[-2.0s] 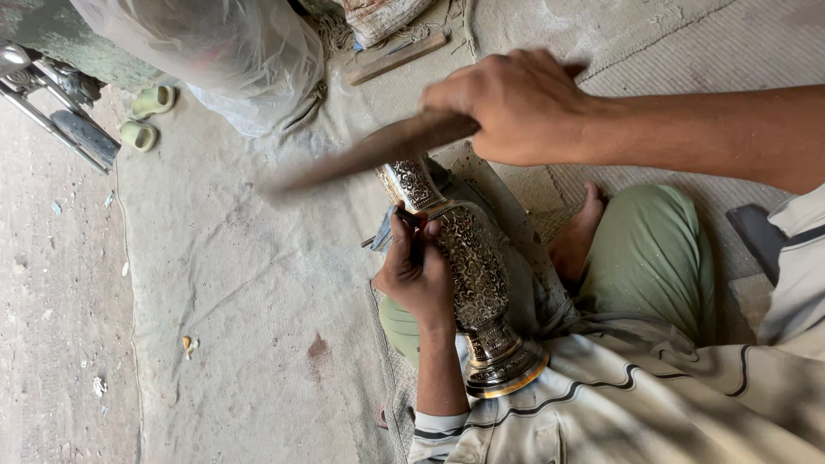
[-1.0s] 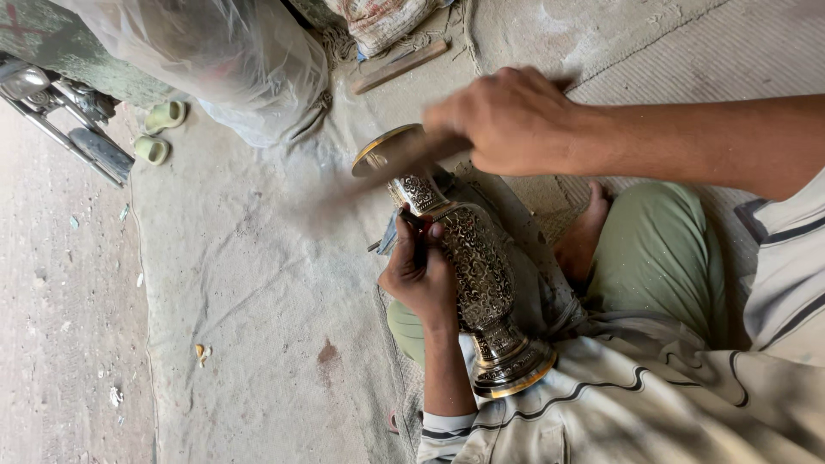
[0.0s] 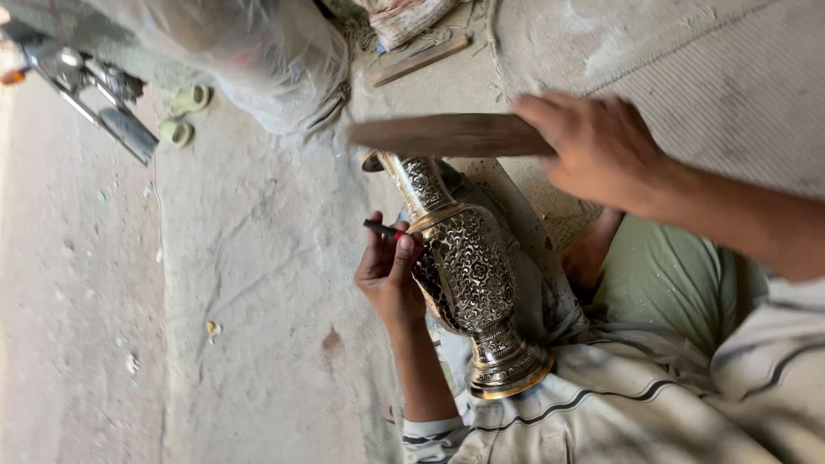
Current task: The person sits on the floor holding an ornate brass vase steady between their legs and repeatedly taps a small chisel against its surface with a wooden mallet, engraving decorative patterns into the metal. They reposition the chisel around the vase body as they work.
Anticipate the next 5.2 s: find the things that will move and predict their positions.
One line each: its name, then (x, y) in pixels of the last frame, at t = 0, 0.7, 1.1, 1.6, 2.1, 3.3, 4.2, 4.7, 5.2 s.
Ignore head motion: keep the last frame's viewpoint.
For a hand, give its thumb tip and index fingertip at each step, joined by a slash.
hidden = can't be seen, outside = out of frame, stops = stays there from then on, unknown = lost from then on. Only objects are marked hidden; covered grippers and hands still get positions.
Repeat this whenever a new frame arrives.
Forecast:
wooden mallet stick: (477, 135) (450, 108) (400, 156) (422, 172) (438, 186) (422, 136) (466, 170) (507, 170) (469, 171)
small chisel with red band: (387, 231) (438, 230) (417, 242) (415, 241) (415, 242) (414, 241) (440, 231) (439, 224) (429, 236)
left hand: (406, 239)/(380, 215) (446, 244)/(426, 211) (432, 250)/(410, 223) (430, 251)/(404, 219) (424, 251)/(406, 223) (427, 252)/(407, 218) (441, 245)/(434, 209) (453, 239)/(431, 204) (444, 249)/(422, 218)
right hand: (533, 143)/(520, 123) (496, 165)/(481, 134) (469, 173)/(442, 147) (488, 172)/(446, 159) (467, 166)/(460, 169) (475, 172)/(465, 153) (527, 167)/(492, 163) (548, 159)/(522, 159) (516, 154)/(493, 157)

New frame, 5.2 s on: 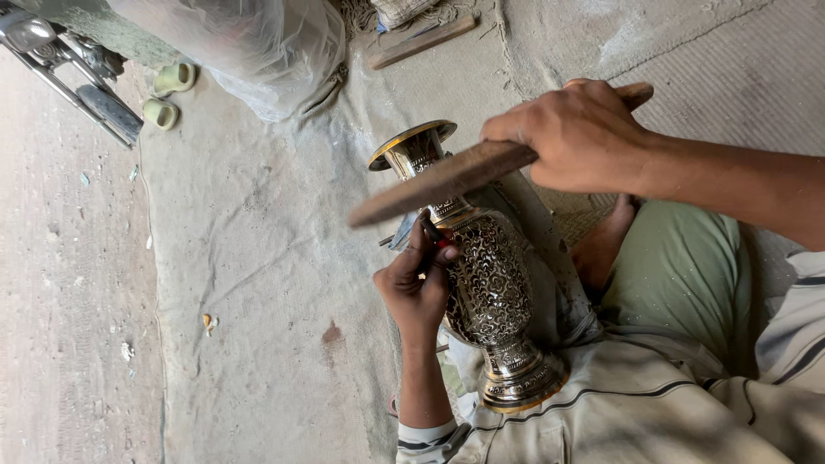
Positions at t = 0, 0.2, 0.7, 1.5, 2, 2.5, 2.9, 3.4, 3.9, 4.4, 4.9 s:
wooden mallet stick: (477, 165) (488, 167) (450, 156) (455, 174) (450, 166) (433, 150) (452, 170) (448, 159) (549, 116) (580, 211) (720, 160)
small chisel with red band: (434, 233) (435, 237) (425, 236) (415, 238) (408, 237) (413, 235) (416, 233) (419, 229) (444, 210) (513, 235) (530, 235)
left hand: (449, 246)/(427, 215) (447, 247)/(426, 219) (443, 248)/(418, 216) (431, 250)/(407, 216) (426, 251)/(402, 219) (430, 249)/(404, 215) (431, 251)/(409, 217) (436, 246)/(414, 210) (458, 228)/(446, 191) (501, 255)/(529, 217) (511, 256)/(540, 219)
right hand: (526, 148)/(502, 151) (539, 145)/(516, 151) (509, 155)/(466, 142) (515, 156)/(482, 165) (504, 150)/(470, 152) (499, 162)/(471, 151) (514, 155)/(473, 152) (504, 167)/(484, 159) (602, 142)/(586, 112) (618, 243)/(625, 184) (641, 225)/(650, 200)

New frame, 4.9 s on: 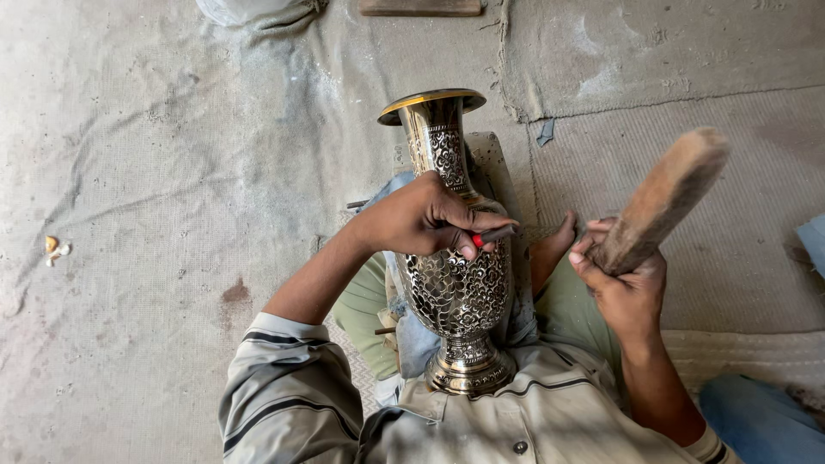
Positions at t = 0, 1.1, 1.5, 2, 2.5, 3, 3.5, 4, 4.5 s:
wooden mallet stick: (651, 213) (558, 255) (558, 257) (628, 256) (547, 258) (528, 236) (631, 238) (619, 223) (627, 244)
small chisel with red band: (491, 236) (487, 243) (485, 244) (486, 243) (476, 244) (480, 246) (480, 243) (484, 239) (476, 245)
left hand: (466, 252)/(507, 224) (475, 261)/(512, 232) (472, 262)/(511, 236) (461, 260)/(501, 236) (460, 260)/(499, 237) (454, 259)/(499, 235) (460, 257)/(502, 233) (463, 255)/(506, 233) (453, 260)/(494, 238)
right hand: (575, 251)/(589, 231) (572, 267)/(577, 245) (578, 273)/(579, 250) (568, 273)/(586, 243) (573, 275)/(576, 263) (545, 263)/(556, 231) (553, 258)/(573, 241) (542, 261)/(550, 260) (551, 256)/(571, 243)

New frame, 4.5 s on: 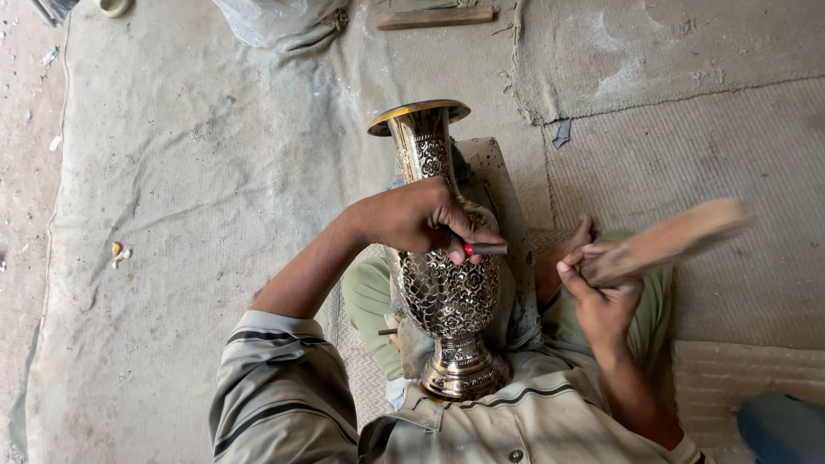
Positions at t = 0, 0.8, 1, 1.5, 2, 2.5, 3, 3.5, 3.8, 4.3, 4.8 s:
wooden mallet stick: (651, 247) (581, 226) (590, 222) (564, 232) (653, 223) (554, 245) (586, 237) (641, 233) (577, 224) (502, 237) (575, 194)
small chisel with red band: (483, 249) (482, 236) (483, 237) (485, 234) (489, 233) (486, 234) (486, 237) (467, 237) (450, 203) (449, 221) (443, 224)
left hand: (460, 264)/(501, 242) (460, 254)/(501, 227) (462, 254)/(501, 227) (463, 254)/(503, 224) (468, 254)/(508, 225) (469, 252)/(506, 224) (464, 256)/(503, 231) (439, 247)/(480, 227) (443, 225)/(463, 195) (438, 238)/(462, 210) (429, 244)/(456, 212)
right hand: (569, 261)/(589, 247) (560, 256)/(567, 254) (559, 255)/(568, 257) (555, 260)/(564, 246) (561, 261)/(584, 243) (567, 254)/(570, 246) (558, 264)/(571, 252) (562, 262)/(578, 246) (544, 266)/(563, 248) (523, 274)/(530, 239) (528, 251)/(542, 222)

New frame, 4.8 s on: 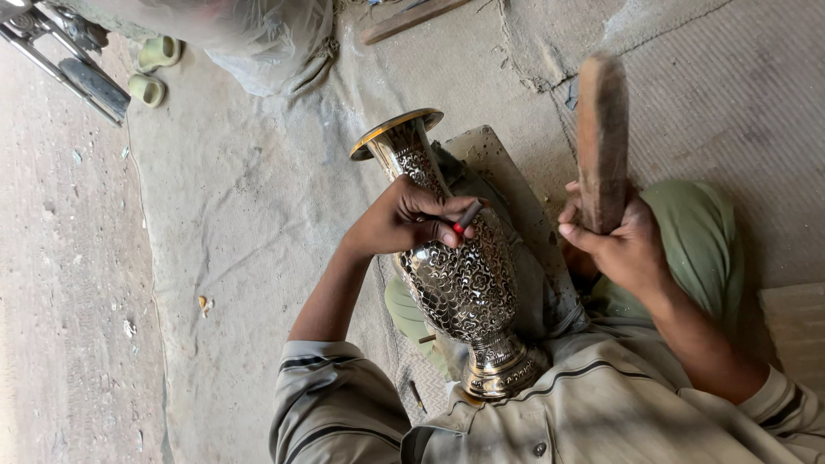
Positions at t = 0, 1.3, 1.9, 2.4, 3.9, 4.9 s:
wooden mallet stick: (602, 152) (538, 228) (536, 230) (559, 220) (600, 104) (508, 91)
small chisel with red band: (465, 219) (458, 230) (458, 229) (459, 227) (447, 185) (456, 193)
left hand: (456, 242)/(475, 204) (443, 241)/(470, 223) (436, 237)/(468, 230) (425, 236)/(472, 215) (464, 202)/(429, 160) (476, 205)/(443, 178)
right hand: (565, 225)/(572, 192) (583, 244)/(571, 217) (579, 244)/(574, 220) (570, 245)/(584, 219) (599, 184)/(605, 138) (580, 71)/(527, 75)

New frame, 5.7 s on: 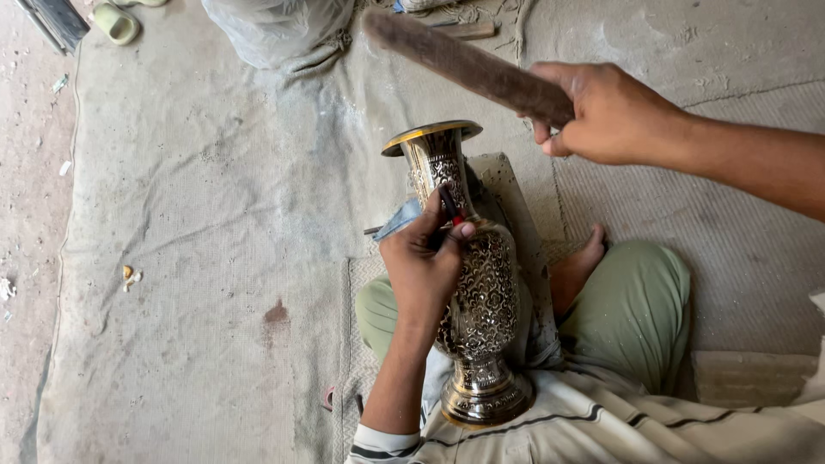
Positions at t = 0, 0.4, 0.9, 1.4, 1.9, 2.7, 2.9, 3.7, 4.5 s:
wooden mallet stick: (490, 75) (490, 89) (533, 136) (525, 119) (507, 59) (520, 215) (516, 214) (610, 162) (521, 196)
small chisel with red band: (451, 208) (451, 205) (460, 203) (466, 199) (470, 197) (390, 213) (379, 214) (404, 262) (428, 257)
ornate brass vase: (472, 282) (472, 282) (472, 282) (472, 282) (472, 282) (459, 269) stops
left hand: (467, 225)/(442, 190) (467, 222)/(448, 192) (477, 217)/(452, 185) (480, 214)/(456, 180) (483, 216)/(459, 183) (389, 203)/(378, 186) (381, 212)/(368, 194) (426, 270)/(394, 235) (438, 266)/(410, 236)
right hand: (544, 141)/(523, 106) (550, 141)/(532, 126) (597, 131)/(545, 116) (589, 135)/(561, 113) (556, 134)/(535, 104) (514, 293)/(528, 264) (501, 297)/(510, 250) (565, 229)/(592, 187) (574, 204)/(547, 179)

